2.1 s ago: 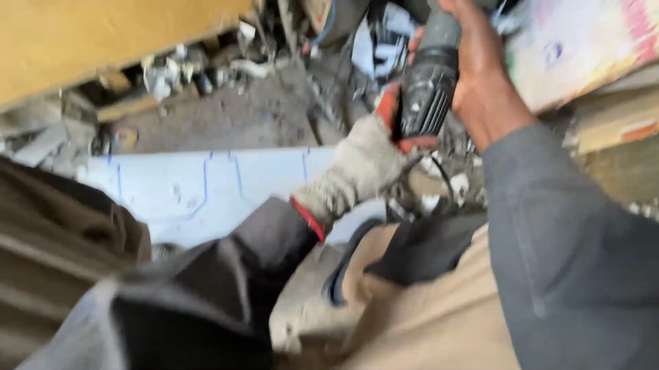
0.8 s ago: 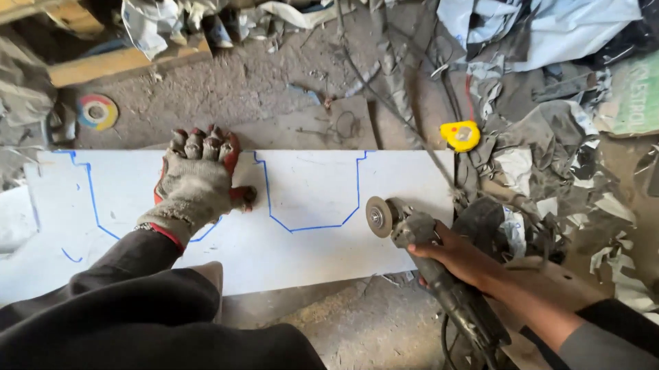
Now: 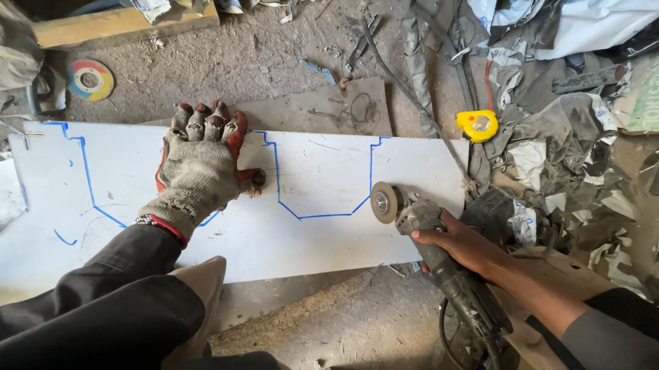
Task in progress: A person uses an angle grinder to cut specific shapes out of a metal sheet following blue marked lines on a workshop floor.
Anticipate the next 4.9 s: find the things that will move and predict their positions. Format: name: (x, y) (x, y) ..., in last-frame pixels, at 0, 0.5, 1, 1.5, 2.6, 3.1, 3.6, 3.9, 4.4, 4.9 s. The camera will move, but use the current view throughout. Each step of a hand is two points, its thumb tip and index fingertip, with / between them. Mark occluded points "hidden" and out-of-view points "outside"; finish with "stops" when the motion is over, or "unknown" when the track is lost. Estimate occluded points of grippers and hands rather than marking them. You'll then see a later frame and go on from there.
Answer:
angle grinder: (445, 263) (442, 263) (440, 256) (436, 248) (424, 219) (428, 213) (440, 261) (438, 259) (432, 245) (429, 241)
right hand: (417, 237)/(426, 211) (414, 235)/(424, 212) (412, 227)/(432, 207) (404, 217)/(434, 199) (399, 187)/(428, 177) (402, 183)/(417, 182) (407, 232)/(432, 212) (413, 233)/(427, 212) (392, 220)/(407, 206) (394, 213)/(425, 195)

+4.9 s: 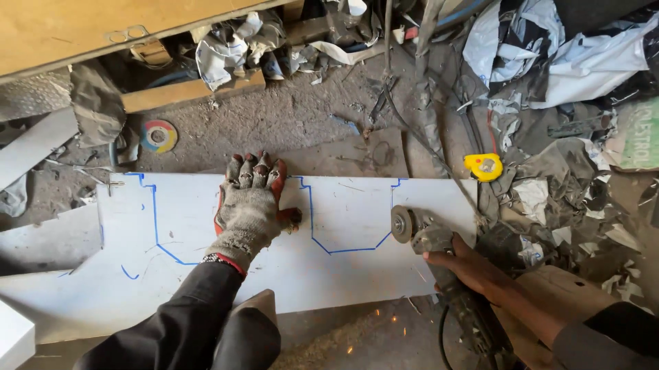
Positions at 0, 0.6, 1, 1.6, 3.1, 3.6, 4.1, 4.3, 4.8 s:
angle grinder: (453, 282) (443, 270) (438, 259) (434, 257) (461, 235) (461, 232) (462, 233) (464, 235) (459, 230)
right hand: (418, 254)/(447, 236) (414, 242)/(445, 227) (417, 235)/(443, 225) (413, 234)/(442, 222) (440, 212)/(467, 201) (439, 209)/(469, 198) (437, 211)/(468, 197) (436, 212)/(462, 200) (441, 210)/(445, 204)

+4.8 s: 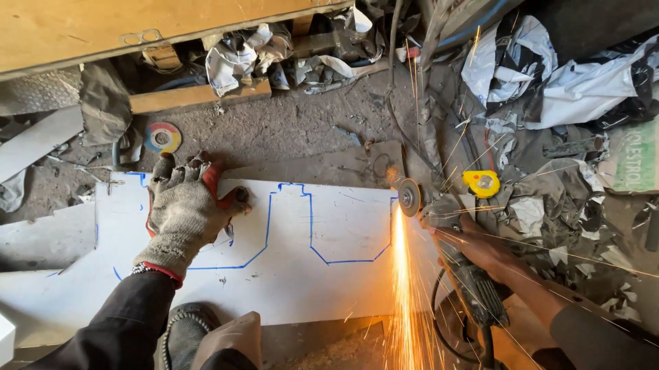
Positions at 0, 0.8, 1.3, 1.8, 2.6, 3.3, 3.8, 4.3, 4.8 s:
angle grinder: (457, 252) (451, 258) (450, 260) (448, 260) (451, 257) (440, 297) (420, 305) (421, 308) (394, 327)
white metal sheet with blue markings: (283, 253) (282, 258) (282, 257) (279, 255) (282, 255) (290, 258) (306, 250) (310, 262) (297, 269)
left hand: (243, 191)/(225, 158) (240, 192)/(218, 160) (242, 198)/(218, 166) (243, 196)/(217, 167) (246, 197)/(218, 166) (184, 191)/(161, 179) (208, 195)/(180, 178) (187, 199)/(176, 179) (142, 226)/(114, 197)
right hand: (438, 232)/(442, 225) (432, 235)/(431, 229) (431, 241)/(439, 230) (426, 239)/(457, 221) (431, 236)/(458, 221) (425, 273)/(423, 267) (404, 285)/(399, 274) (392, 283)/(400, 259) (369, 307)/(376, 274)

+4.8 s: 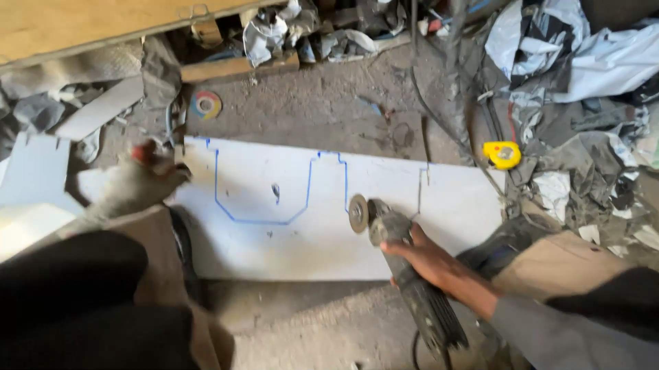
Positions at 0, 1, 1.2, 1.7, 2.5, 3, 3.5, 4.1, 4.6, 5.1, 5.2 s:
angle grinder: (409, 269) (404, 261) (404, 260) (404, 258) (400, 245) (404, 232) (402, 241) (400, 252) (401, 256) (398, 247) (398, 245)
left hand: (190, 160)/(168, 135) (204, 174)/(187, 167) (202, 176)/(188, 166) (203, 172)/(189, 160) (209, 178)/(184, 162) (195, 165)/(180, 156) unknown
right hand: (386, 246)/(396, 224) (381, 234)/(391, 222) (382, 235)/(393, 223) (381, 234)/(392, 224) (379, 222)/(388, 217) (379, 205)/(405, 200) unknown

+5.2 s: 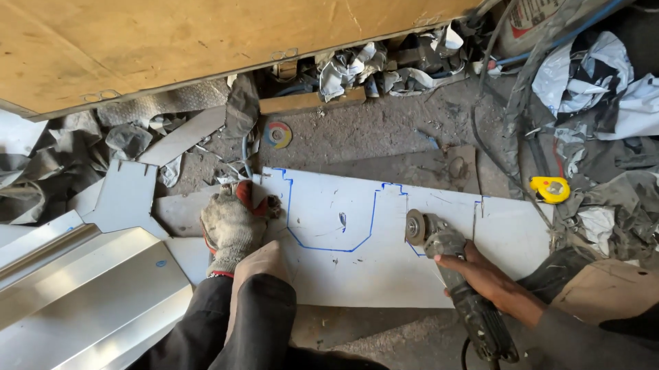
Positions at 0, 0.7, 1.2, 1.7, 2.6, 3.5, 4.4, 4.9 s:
angle grinder: (460, 283) (456, 268) (456, 261) (458, 259) (456, 256) (454, 251) (452, 266) (449, 264)
right hand: (440, 260)/(447, 250) (439, 245)/(448, 234) (438, 238)/(453, 226) (440, 238)/(463, 222) (435, 228)/(464, 220) (432, 228)/(453, 218) (437, 242)/(441, 233) (433, 237)/(441, 228)

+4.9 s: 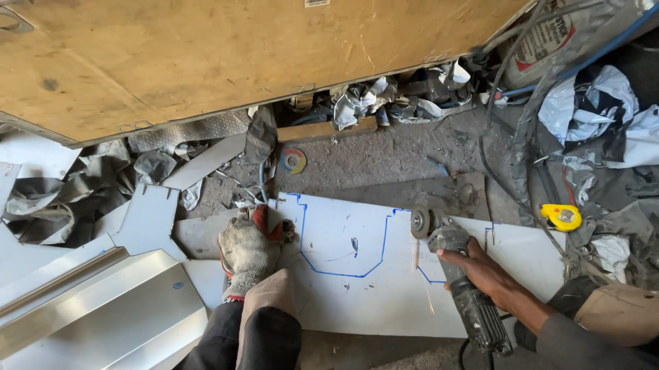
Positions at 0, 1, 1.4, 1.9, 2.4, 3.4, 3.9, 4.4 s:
angle grinder: (459, 280) (448, 281) (448, 281) (443, 274) (442, 280) (437, 277) stops
right hand: (443, 253)/(451, 244) (432, 256)/(437, 246) (430, 256)/(436, 249) (425, 250)/(428, 245) (421, 257)/(431, 247) (420, 254)/(437, 246) (422, 252)/(437, 247) (423, 250)/(435, 245)

